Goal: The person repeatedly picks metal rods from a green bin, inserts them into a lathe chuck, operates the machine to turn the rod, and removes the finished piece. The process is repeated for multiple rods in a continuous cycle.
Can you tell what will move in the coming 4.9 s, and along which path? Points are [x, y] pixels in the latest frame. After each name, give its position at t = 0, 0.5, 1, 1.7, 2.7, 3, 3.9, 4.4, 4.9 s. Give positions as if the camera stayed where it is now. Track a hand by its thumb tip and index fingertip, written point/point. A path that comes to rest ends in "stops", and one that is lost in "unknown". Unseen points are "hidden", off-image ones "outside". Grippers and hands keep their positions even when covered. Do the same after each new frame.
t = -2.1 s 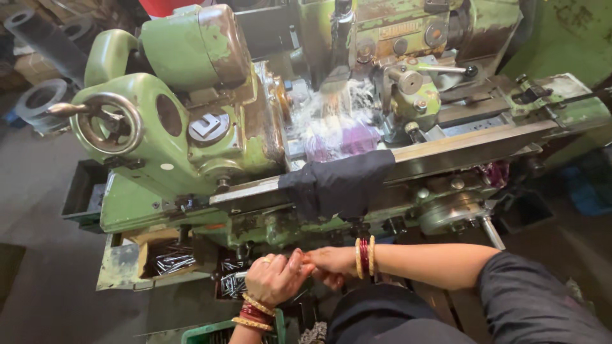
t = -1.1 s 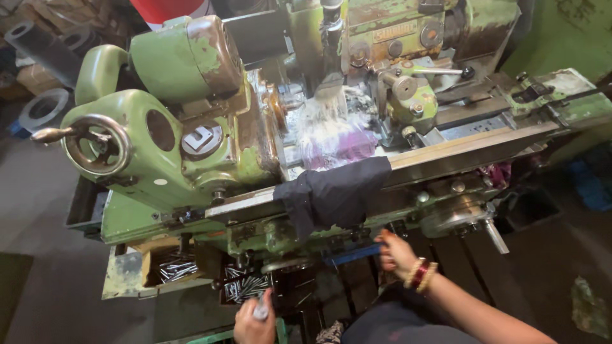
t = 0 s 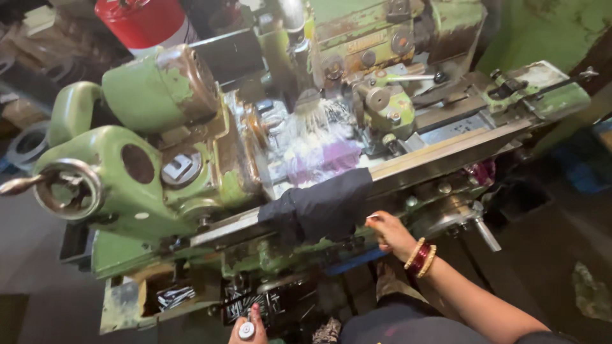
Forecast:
steel rod: [250, 318] [265, 286] [284, 240] [322, 128] [320, 126] [321, 126] [322, 121] [312, 126] [306, 122]
steel rod: hidden hidden hidden [303, 117] [312, 116] [308, 118] [309, 117] [315, 135] [313, 135]
ring-shaped metal drive clamp: [247, 331] [263, 297] [282, 250] hidden hidden hidden [302, 106] [292, 118] [287, 120]
small metal wrench: [372, 218] [382, 209] [420, 174] hidden hidden hidden hidden hidden hidden
left hand: [258, 306]/[256, 328] [270, 276]/[265, 300] [289, 237]/[279, 255] [309, 104]/[311, 107] [300, 112]/[301, 113] [301, 113]/[302, 114] [300, 107]/[307, 115] [295, 118]/[298, 123] [287, 118]/[294, 119]
right hand: [371, 220]/[371, 223] [379, 214]/[378, 218] [415, 181]/[413, 182] [435, 68]/[438, 63] [437, 86]/[432, 80] [437, 87]/[432, 80] [438, 89]/[434, 84] [434, 92]/[433, 90] [435, 89]/[435, 84]

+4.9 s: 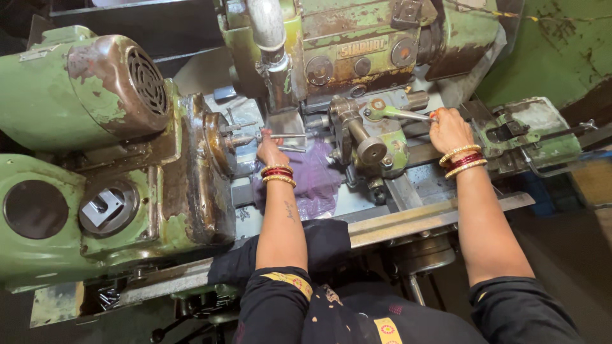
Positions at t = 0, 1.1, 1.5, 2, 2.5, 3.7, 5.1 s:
steel rod: [290, 148] [285, 147] [226, 212] [110, 342] hidden hidden outside
ring-shaped metal drive clamp: hidden hidden hidden [101, 341] [220, 329] outside [331, 257]
left hand: [260, 125]/[270, 127] [255, 125]/[265, 123] [318, 152]/[302, 149] [123, 334]/[109, 333] [225, 331]/[209, 328] outside outside
right hand: [435, 121]/[435, 115] [581, 146]/[581, 131] [452, 221]/[455, 200] [371, 282]/[367, 271] [235, 306]/[235, 313] [212, 341]/outside [334, 264]/[335, 268]

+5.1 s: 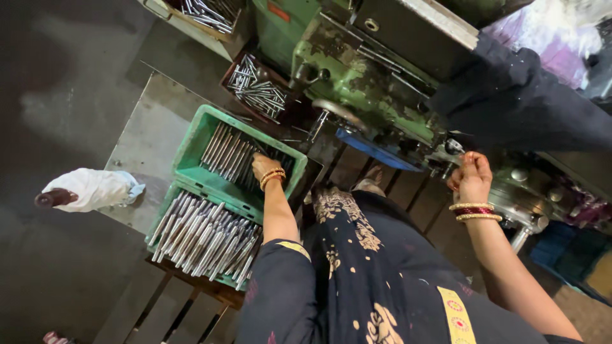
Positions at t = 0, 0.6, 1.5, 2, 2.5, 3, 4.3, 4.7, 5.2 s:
steel rod: hidden hidden hidden [149, 188] [333, 153] [361, 123] hidden [445, 46] [448, 47]
ring-shaped metal drive clamp: [454, 147] [409, 112] [391, 114] [381, 117] [346, 113] [367, 100] [539, 72] [502, 63] [506, 65]
small metal wrench: hidden hidden hidden hidden hidden [381, 102] [579, 74] [531, 75] [532, 76]
left hand: [271, 155]/[262, 156] [227, 170]/[226, 162] [175, 209]/[173, 205] [131, 181]/[128, 176] [350, 132]/[347, 101] [368, 109]/[363, 93] [560, 69]/[535, 62] [514, 62]/[492, 58] [515, 63]/[496, 58]
right hand: [469, 153]/[465, 157] [422, 119]/[418, 127] [402, 119]/[398, 127] [387, 127]/[390, 131] [357, 121]/[352, 137] [395, 103]/[392, 104] [572, 75]/[564, 81] [531, 74]/[535, 79] [531, 74]/[534, 78]

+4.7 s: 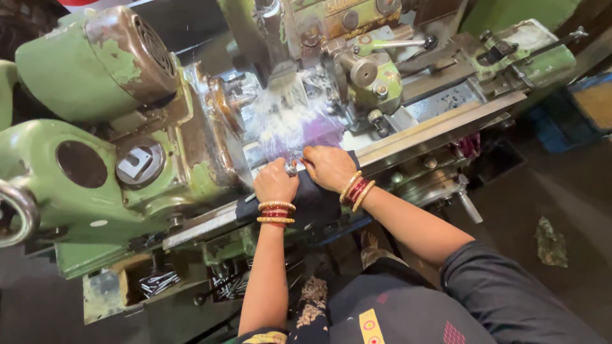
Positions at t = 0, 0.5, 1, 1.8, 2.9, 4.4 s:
steel rod: hidden [281, 85] [281, 85] [281, 85] [286, 83] [287, 101]
steel rod: [254, 196] [254, 195] hidden hidden [301, 94] [285, 87]
ring-shaped metal drive clamp: [291, 167] [292, 166] [292, 166] hidden [274, 86] [266, 94]
left hand: [294, 161]/[284, 170] [294, 162]/[285, 169] [296, 161]/[285, 168] [277, 84]/[282, 91] [276, 82]/[282, 85] [258, 88]/[265, 89]
right hand: [303, 162]/[310, 158] [304, 162]/[310, 158] [303, 163]/[310, 160] [433, 42]/[427, 37] [426, 54]/[421, 50] [422, 60]/[421, 57]

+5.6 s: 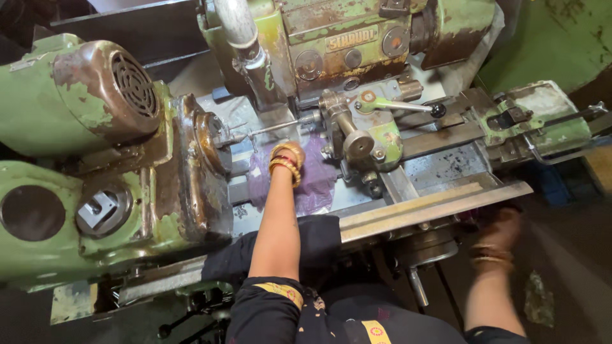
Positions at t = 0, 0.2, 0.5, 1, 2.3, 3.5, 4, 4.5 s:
steel rod: hidden hidden [209, 228] [214, 277] hidden outside hidden hidden
ring-shaped metal drive clamp: hidden hidden [214, 226] [214, 264] [225, 298] [212, 272] [198, 271] [186, 281]
left hand: [299, 150]/[296, 151] [304, 158]/[300, 158] [220, 233]/[203, 225] [222, 271]/[212, 259] [232, 286]/[215, 278] outside outside outside
right hand: [497, 210]/[497, 202] [459, 217]/[460, 205] [427, 244]/[433, 233] [252, 256]/[251, 261] [235, 274]/[239, 287] [226, 260]/[234, 261] [213, 260]/[223, 259] [201, 269]/[212, 269]

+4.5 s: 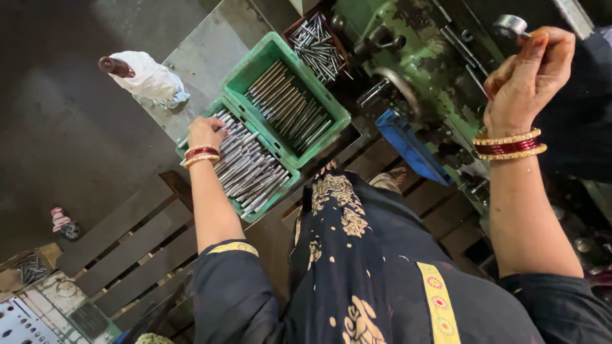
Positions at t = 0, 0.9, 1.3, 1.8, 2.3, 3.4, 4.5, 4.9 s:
steel rod: [220, 129] [455, 65] [492, 90] [580, 74] [583, 69] [552, 47] [545, 45] hidden
ring-shaped metal drive clamp: [511, 26] [484, 34] [555, 47] [589, 79] [565, 125] [601, 87] [598, 88] outside
left hand: [223, 131]/[221, 123] [480, 56]/[496, 13] [544, 58]/[557, 34] outside outside/[608, 124] outside/[595, 78] [605, 94]/[590, 77] outside
right hand: [545, 37]/[530, 51] [498, 55]/[477, 67] [558, 72]/[570, 72] [599, 94]/[567, 102] [587, 125]/[544, 145] outside outside outside

